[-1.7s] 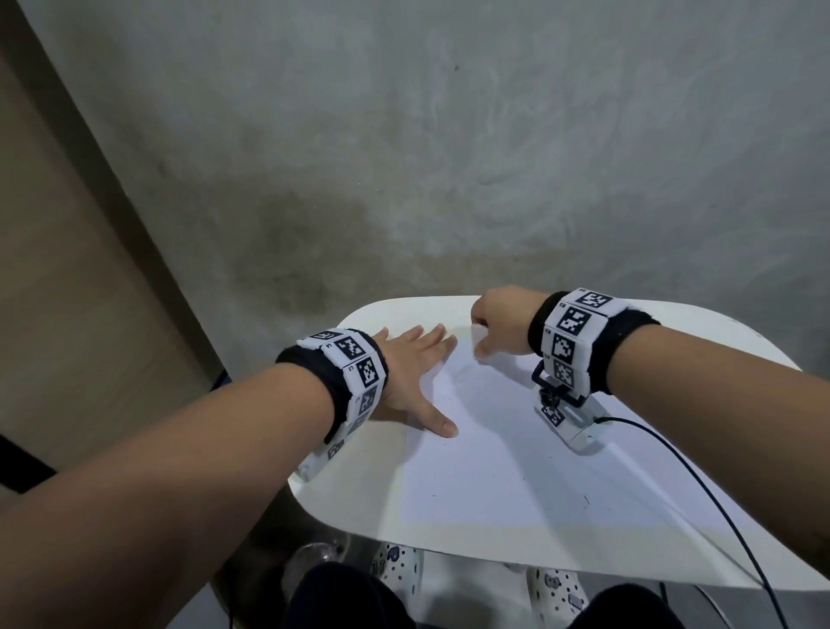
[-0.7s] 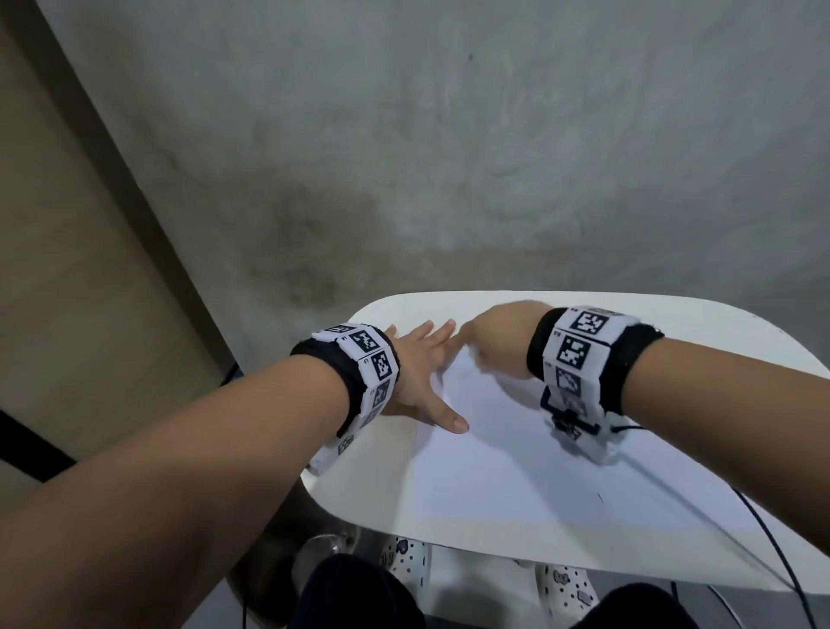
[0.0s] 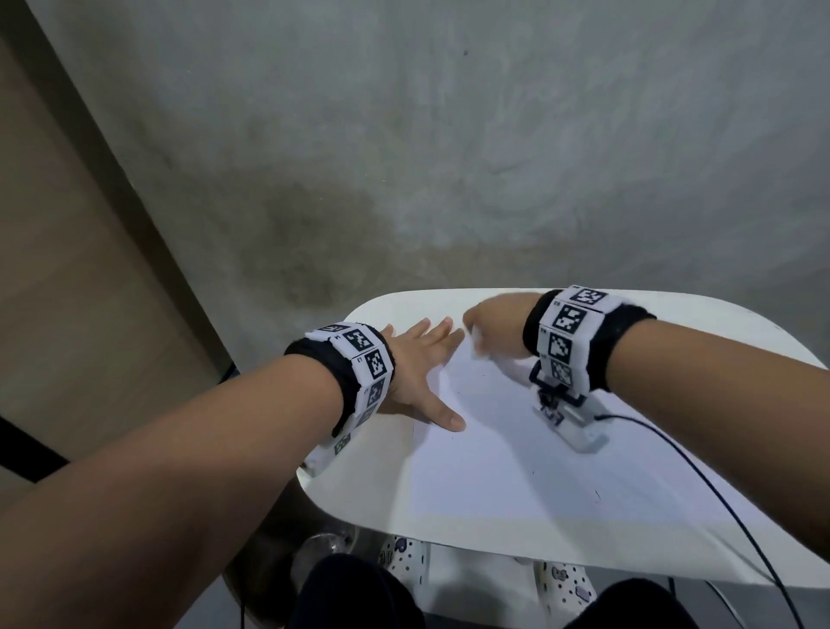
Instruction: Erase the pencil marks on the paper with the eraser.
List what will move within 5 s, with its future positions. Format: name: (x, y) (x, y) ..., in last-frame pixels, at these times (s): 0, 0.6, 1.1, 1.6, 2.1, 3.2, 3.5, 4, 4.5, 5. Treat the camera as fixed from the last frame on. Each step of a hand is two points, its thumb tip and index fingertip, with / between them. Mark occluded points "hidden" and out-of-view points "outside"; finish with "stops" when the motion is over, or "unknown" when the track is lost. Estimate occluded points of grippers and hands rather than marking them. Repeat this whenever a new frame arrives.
small white eraser: (476, 338) (479, 338) (466, 342) (469, 330) (458, 330) hidden hidden hidden (446, 386) (443, 389)
left hand: (457, 427)/(460, 328) (442, 432)/(443, 329) (442, 435)/(445, 329) (442, 436)/(443, 330) (444, 436)/(445, 332) (444, 436)/(446, 331) (443, 438)/(449, 330) (444, 436)/(441, 346) (444, 436)/(449, 338) (443, 435)/(449, 337)
right hand: (480, 353)/(482, 345) (488, 342)/(486, 341) (474, 355)/(470, 345) (482, 345)/(474, 336) (468, 350)/(461, 336) (454, 357)/(449, 344) (462, 363)/(456, 350) unknown

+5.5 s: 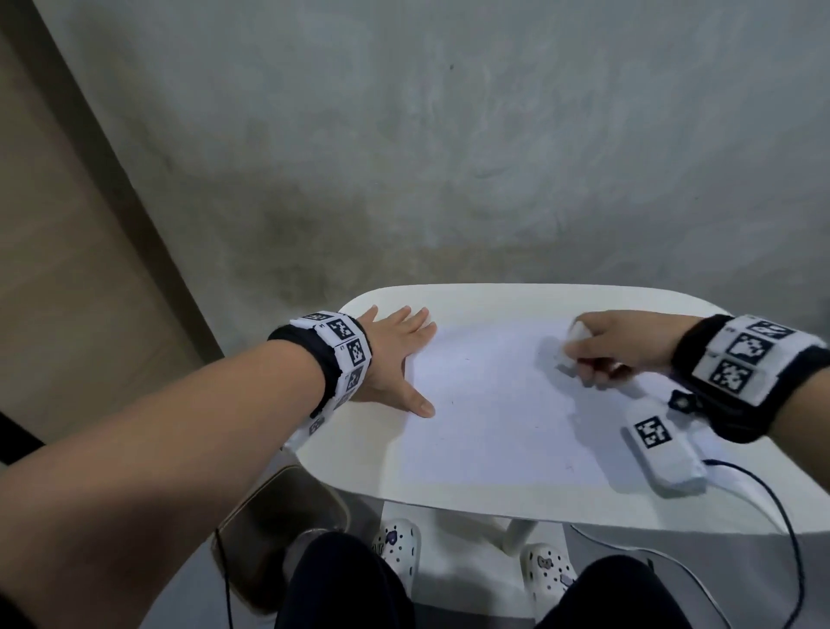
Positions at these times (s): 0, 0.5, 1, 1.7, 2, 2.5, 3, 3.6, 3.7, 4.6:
small white eraser: (575, 342) (598, 349) (598, 351) (601, 341) (601, 335) (557, 334) (545, 344) (589, 332) (602, 313) (626, 328)
left hand: (431, 411)/(432, 321) (522, 423)/(503, 343) (569, 476)/(585, 402) (564, 421)/(544, 347) (542, 390)/(527, 315) (523, 427)/(529, 326) stops
right hand: (565, 348)/(579, 366) (593, 352)/(605, 359) (590, 355)/(603, 360) (594, 344)/(606, 347) (596, 332)/(611, 340) (568, 330)/(569, 332) (564, 343)/(569, 347) (597, 338)/(602, 337) (610, 320)/(616, 322) (637, 328)/(636, 336)

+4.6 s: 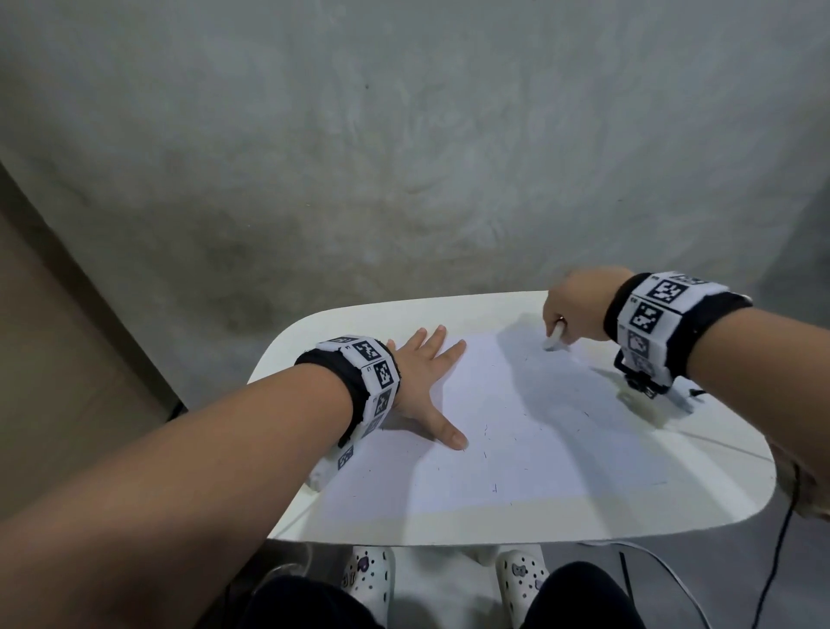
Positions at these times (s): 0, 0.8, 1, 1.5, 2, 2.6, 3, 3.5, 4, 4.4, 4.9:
small white eraser: (555, 335) (524, 350) (552, 351) (538, 356) (588, 407) (541, 401) (573, 420) (548, 415) (497, 416) (503, 439) (496, 455)
right hand: (565, 334)/(565, 342) (533, 342)/(525, 347) (562, 343)/(561, 356) (544, 352)/(543, 354) (586, 397)/(580, 403) (559, 391)/(558, 403) (581, 409)/(583, 424) (565, 405)/(565, 413) (503, 412)/(500, 414) (512, 431)/(517, 444) (507, 448)/(509, 455)

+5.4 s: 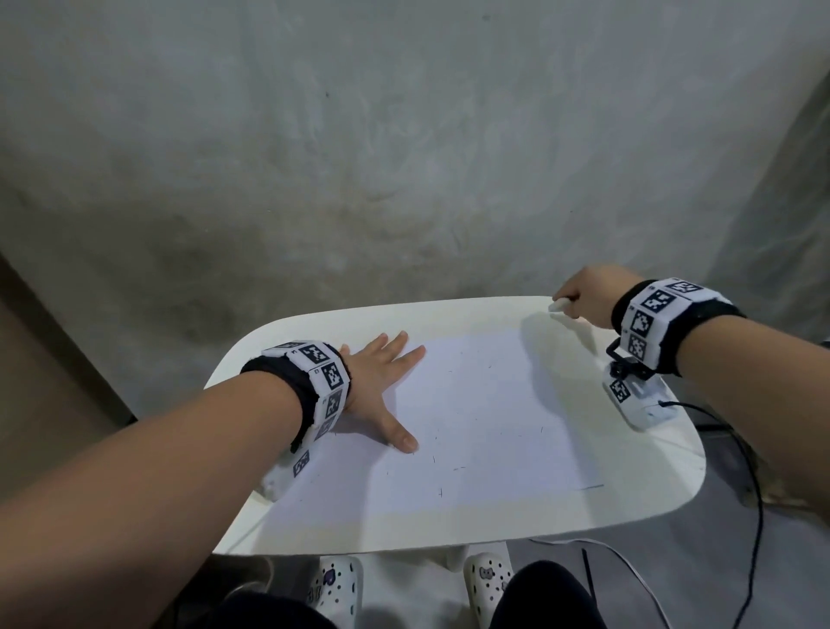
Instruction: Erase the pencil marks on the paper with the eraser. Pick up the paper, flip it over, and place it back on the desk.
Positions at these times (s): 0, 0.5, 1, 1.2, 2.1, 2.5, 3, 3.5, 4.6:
white sheet of paper: (431, 418) (431, 418) (431, 414) (433, 411) (432, 328) (434, 347) (423, 331) (415, 340) (402, 338)
left hand: (409, 452)/(421, 347) (410, 451)/(422, 348) (413, 443)/(421, 346) (405, 413)/(404, 327) (269, 329)/(265, 321) (287, 360)/(299, 334) (281, 357)/(293, 337) (300, 383)/(309, 367) (265, 295)/(291, 284)
right hand: (562, 305)/(568, 314) (503, 359)/(516, 336) (510, 358)/(514, 341) (522, 366)/(507, 358) (569, 299)/(550, 273) (563, 336)/(545, 304) (559, 343)/(542, 319) (542, 361)/(520, 342) (486, 336)/(510, 250)

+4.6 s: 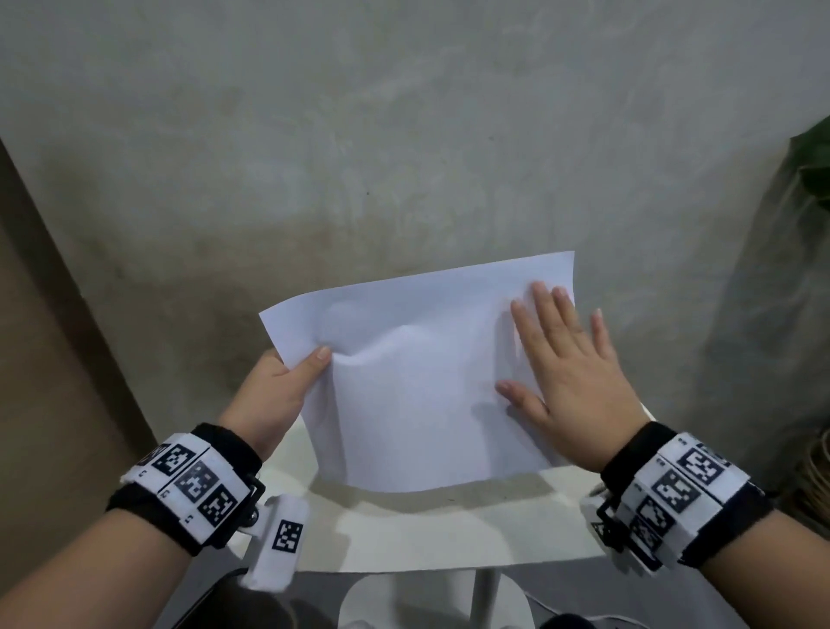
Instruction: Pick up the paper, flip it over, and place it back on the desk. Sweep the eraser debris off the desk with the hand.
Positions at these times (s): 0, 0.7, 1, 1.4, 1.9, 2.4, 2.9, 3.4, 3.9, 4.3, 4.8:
white sheet of paper: (434, 376) (445, 370) (461, 362) (451, 346) (436, 331) (430, 376) (441, 383) stops
left hand: (326, 347)/(345, 339) (332, 341)/(349, 332) (346, 340)/(364, 331) (335, 329)/(353, 319) (351, 349)/(358, 340) (353, 386)/(347, 358) (366, 408)/(361, 379) (297, 450)/(280, 410) (369, 497)/(341, 423) (451, 568)/(425, 466) (489, 598)/(481, 480)
right hand: (498, 379)/(515, 313) (469, 503)/(449, 438) (413, 522)/(392, 443) (411, 481)/(415, 488) (529, 356)/(527, 348) (508, 353)/(522, 336) (425, 469)/(428, 446) (605, 483)/(624, 463) (515, 477)/(524, 438) (454, 525)/(466, 458) (490, 524)/(534, 505)

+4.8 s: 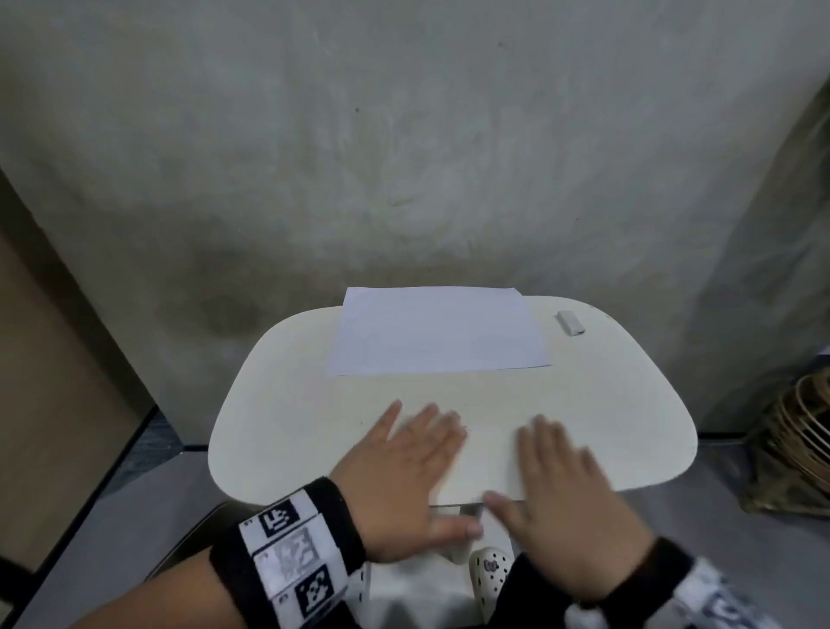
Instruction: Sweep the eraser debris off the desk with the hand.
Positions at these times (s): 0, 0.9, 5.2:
dark eraser crumbs: (433, 436) (415, 430) (415, 430)
left hand: (482, 531)/(475, 419) (300, 438)/(248, 407) unknown
right hand: (484, 462)/(526, 444) (553, 434)/(600, 401) unknown

